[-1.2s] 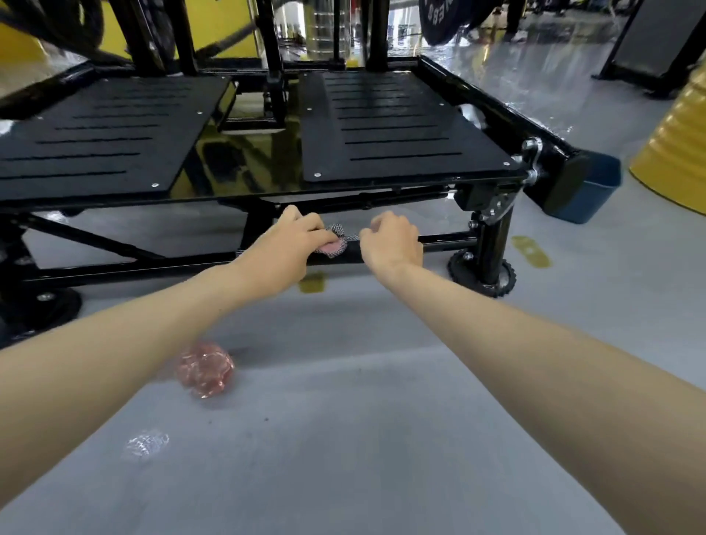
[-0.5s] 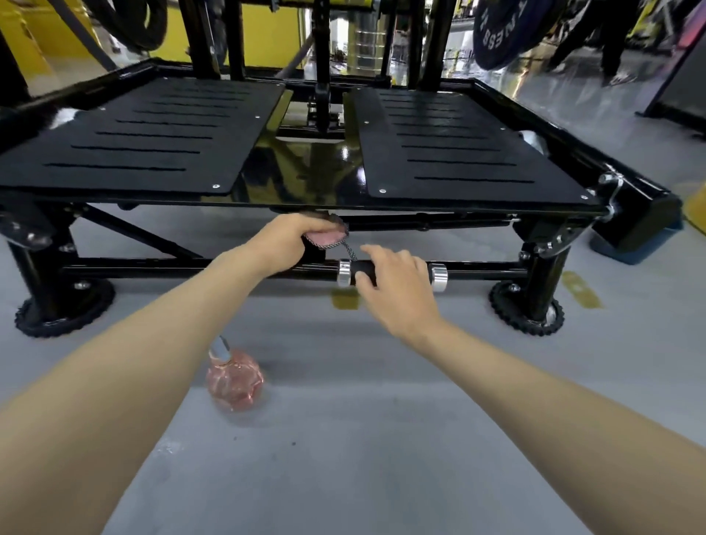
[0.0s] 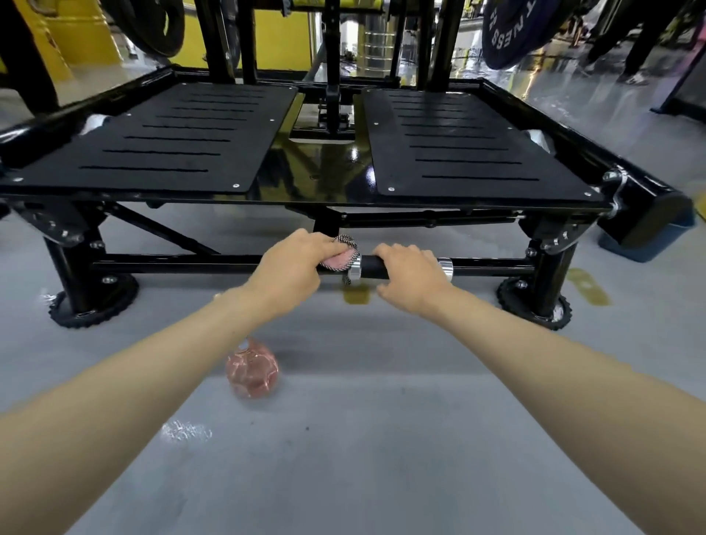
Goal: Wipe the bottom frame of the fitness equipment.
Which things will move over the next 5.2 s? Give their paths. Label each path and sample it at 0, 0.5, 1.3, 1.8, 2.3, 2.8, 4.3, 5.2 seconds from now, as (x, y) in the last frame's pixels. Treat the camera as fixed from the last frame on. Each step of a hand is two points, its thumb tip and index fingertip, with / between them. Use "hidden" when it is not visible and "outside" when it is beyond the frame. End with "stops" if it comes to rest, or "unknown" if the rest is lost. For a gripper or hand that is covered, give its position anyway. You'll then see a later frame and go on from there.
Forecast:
pink rag: (341, 256) (304, 243) (347, 290) (319, 285) (303, 249) (323, 229) (389, 249) (434, 264)
left hand: (302, 261)/(347, 237) (319, 265)/(297, 244) (336, 264)/(353, 256) (304, 261)/(317, 252) (311, 234)/(322, 229) (314, 230)/(329, 242) (440, 245)/(439, 251) (443, 304)/(432, 295)
right hand: (381, 280)/(377, 259) (386, 274)/(384, 258) (380, 278)/(381, 254) (387, 272)/(384, 256) (386, 282)/(381, 258) (374, 278)/(381, 260) (467, 258)/(456, 264) (495, 237)/(480, 264)

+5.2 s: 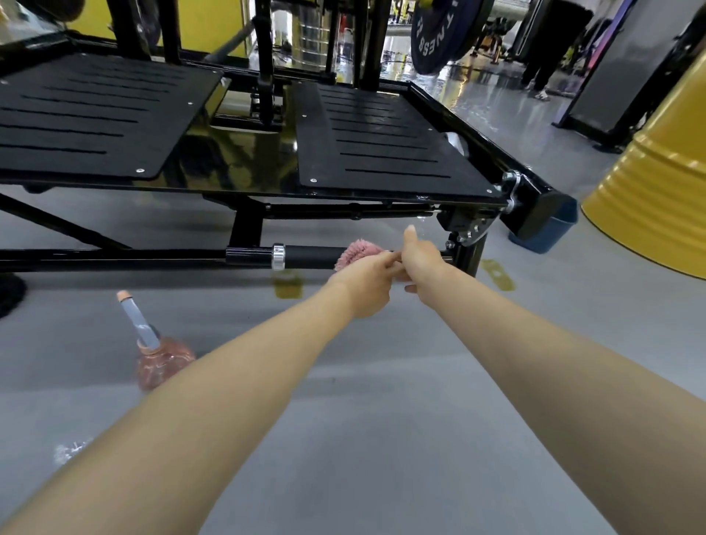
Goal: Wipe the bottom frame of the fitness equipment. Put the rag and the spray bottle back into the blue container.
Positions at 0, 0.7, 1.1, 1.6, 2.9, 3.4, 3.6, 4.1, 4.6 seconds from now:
pink rag: (356, 255) (246, 285) (98, 276) (110, 343) outside (606, 82) (610, 97) (613, 129) (592, 126)
pink spray bottle: (161, 359) (161, 359) (161, 359) (144, 370) outside outside outside (695, 99) (622, 124)
left hand: (364, 293)/(355, 285) (198, 283)/(228, 284) (37, 307)/(77, 266) (91, 331)/(93, 325) outside (633, 43)/(628, 45) (633, 69)/(631, 70) (624, 105)/(616, 115) (590, 144)/(586, 149)
right hand: (409, 228)/(399, 254) (308, 318)/(314, 321) (141, 355)/(180, 328) (142, 351)/(144, 364) outside outside outside (691, 112)/(698, 106) (616, 138)/(617, 131)

